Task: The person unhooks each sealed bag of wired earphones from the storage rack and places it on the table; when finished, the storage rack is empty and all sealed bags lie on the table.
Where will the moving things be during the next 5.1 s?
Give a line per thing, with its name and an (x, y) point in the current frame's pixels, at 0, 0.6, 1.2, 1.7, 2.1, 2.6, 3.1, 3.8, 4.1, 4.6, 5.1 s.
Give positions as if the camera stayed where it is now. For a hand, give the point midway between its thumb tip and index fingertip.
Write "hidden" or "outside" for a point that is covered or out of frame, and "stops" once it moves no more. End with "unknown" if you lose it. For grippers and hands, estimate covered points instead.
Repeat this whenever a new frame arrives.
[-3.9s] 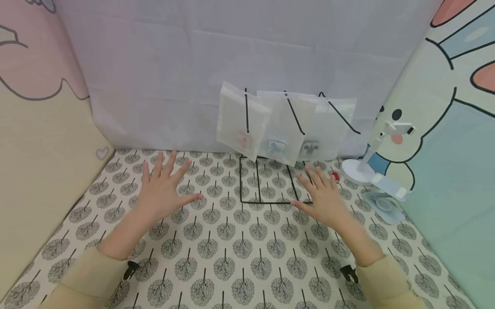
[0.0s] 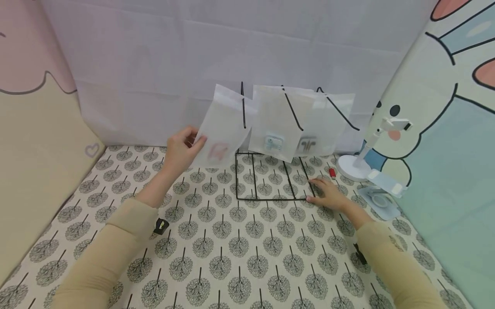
white sealed bag with pink earphones: (224, 129) (217, 134) (213, 154) (209, 160) (194, 154) (161, 153) (147, 156) (161, 169) (160, 173) stops
left hand: (203, 137) (194, 136) (182, 147) (179, 160) (162, 168) (132, 164) (122, 158) (142, 165) (144, 172) (145, 177) (145, 172)

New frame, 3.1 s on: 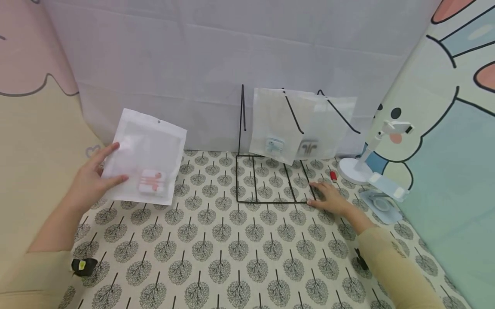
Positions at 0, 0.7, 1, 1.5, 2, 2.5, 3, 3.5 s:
white sealed bag with pink earphones: (147, 158) (161, 171) (160, 175) stops
left hand: (122, 159) (142, 167) (144, 173) (146, 178) (145, 174) (165, 153) (203, 140) (242, 136)

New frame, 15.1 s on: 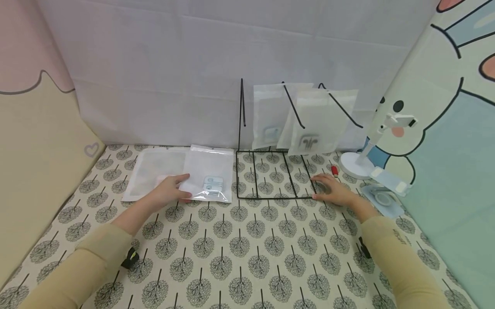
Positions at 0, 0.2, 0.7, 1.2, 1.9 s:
left hand: (189, 185) (186, 185) (188, 190) (190, 191) (222, 157)

